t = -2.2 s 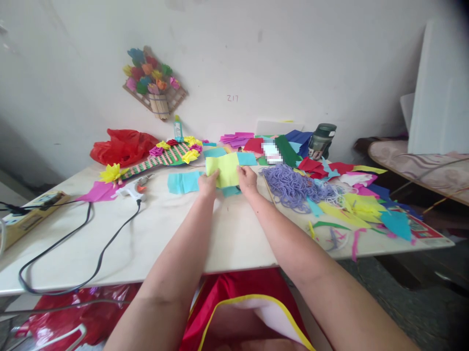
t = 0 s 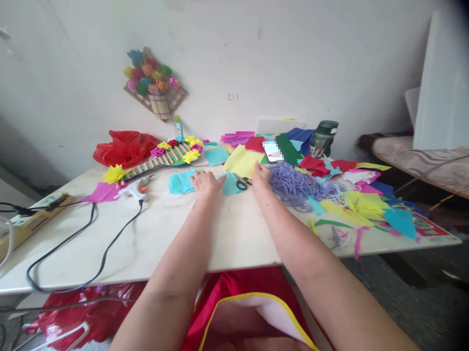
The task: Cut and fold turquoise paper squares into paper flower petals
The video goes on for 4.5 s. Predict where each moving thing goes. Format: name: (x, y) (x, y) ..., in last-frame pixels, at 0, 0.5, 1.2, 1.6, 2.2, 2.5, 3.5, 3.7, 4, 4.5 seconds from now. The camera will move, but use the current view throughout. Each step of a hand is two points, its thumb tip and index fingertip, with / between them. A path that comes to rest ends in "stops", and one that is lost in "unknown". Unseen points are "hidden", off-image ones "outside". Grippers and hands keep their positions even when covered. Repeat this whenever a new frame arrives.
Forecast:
yellow paper square: (243, 162) (244, 161) (243, 163) (233, 180) (235, 187) stops
turquoise paper square: (231, 184) (231, 181) (220, 167) (216, 162) (227, 167) stops
left hand: (224, 174)/(215, 181) (227, 180)/(222, 180) (217, 170)/(211, 173) (213, 166)/(206, 171) (225, 168)/(222, 168) (225, 167)/(226, 167) (225, 170)/(224, 168) (224, 169)/(223, 168) (220, 165)/(219, 167) (219, 164)/(220, 165)
right hand: (255, 160)/(249, 167) (258, 160)/(252, 167) (255, 163)/(252, 167) (244, 169)/(247, 169) (233, 167)/(238, 174) (231, 168)/(234, 170) (239, 164)/(245, 154) (239, 164)/(241, 164) (239, 163)/(246, 172) (243, 160)/(246, 171)

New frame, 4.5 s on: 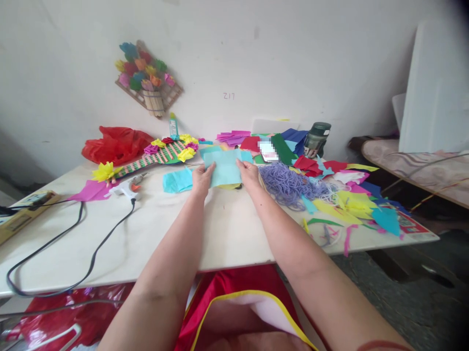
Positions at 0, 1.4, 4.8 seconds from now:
yellow paper square: (229, 186) (231, 173) (219, 177)
turquoise paper square: (223, 167) (200, 172) hidden
left hand: (214, 163)/(215, 164) (194, 168)/(195, 173) (211, 175)/(211, 176)
right hand: (238, 159)/(241, 170) (247, 172)/(243, 165) (227, 176)/(228, 170)

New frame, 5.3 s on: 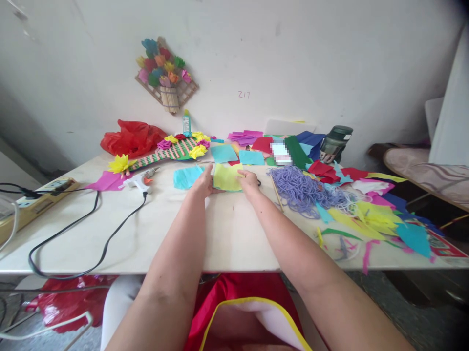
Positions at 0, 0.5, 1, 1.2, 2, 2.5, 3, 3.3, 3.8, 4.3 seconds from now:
black-handled scissors: (259, 182) (259, 182) (259, 182) (259, 182) (259, 182) (259, 182) (259, 182) (259, 182) (260, 181) (271, 179)
left hand: (214, 166)/(224, 173) (221, 177)/(221, 176) stops
right hand: (237, 178)/(236, 170) (236, 178)/(236, 171) (241, 176)/(241, 170) (249, 176)/(245, 172) (225, 186)/(227, 176) (223, 187)/(224, 177) (223, 187)/(224, 178) unknown

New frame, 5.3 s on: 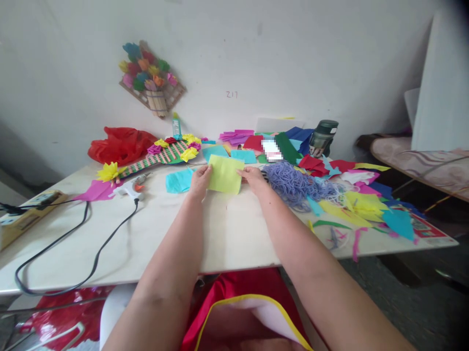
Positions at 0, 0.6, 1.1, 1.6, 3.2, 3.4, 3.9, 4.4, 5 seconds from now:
right hand: (235, 170)/(239, 173) (238, 167)/(243, 174) (239, 165)/(243, 173) (241, 165)/(245, 174) (242, 164)/(243, 170) (241, 164)/(242, 171) (240, 164)/(245, 173) (234, 171)/(237, 175) (231, 175)/(232, 174)

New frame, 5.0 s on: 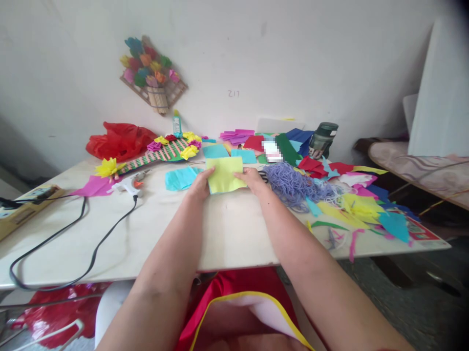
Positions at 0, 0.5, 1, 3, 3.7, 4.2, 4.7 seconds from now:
yellow paper square: (225, 175) (226, 175) (226, 176) (228, 174) (231, 167) (235, 165) (236, 165)
turquoise paper square: hidden hidden hidden hidden (212, 162) (187, 157) (171, 166)
left hand: (216, 167)/(221, 167) (222, 174)/(223, 171) (222, 175)/(223, 172) (221, 175)/(221, 175) (216, 167)/(216, 172) (176, 163)/(181, 168) (160, 170)/(161, 172)
right hand: (231, 174)/(232, 173) (233, 173)/(234, 175) (235, 170)/(239, 175) (235, 168)/(238, 172) (238, 167)/(238, 170) (242, 165)/(242, 168) (244, 165)/(243, 168)

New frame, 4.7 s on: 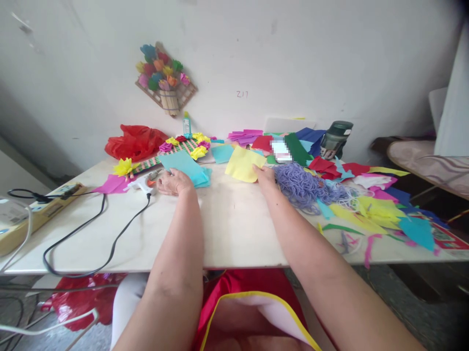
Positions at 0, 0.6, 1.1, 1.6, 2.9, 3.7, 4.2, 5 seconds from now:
yellow paper square: (245, 165) (243, 166) (235, 176) (235, 176) (239, 187) stops
turquoise paper square: (182, 166) (196, 172) (187, 175) stops
turquoise paper square: (222, 153) (222, 153) (222, 153) (222, 153) (222, 153) (227, 153) (233, 178) (236, 175)
left hand: (171, 170)/(172, 171) (189, 168)/(176, 163) (222, 162)/(218, 165) (225, 172)/(222, 177) (242, 181)/(236, 173) (232, 175)/(236, 171) (216, 162)/(225, 167) (208, 161)/(217, 165)
right hand: (252, 165)/(252, 168) (250, 166)/(250, 170) (240, 171)/(242, 174) (240, 171)/(240, 173) (229, 165)/(230, 165) (247, 148)/(242, 155) (246, 160)/(249, 168) (248, 165)/(250, 167)

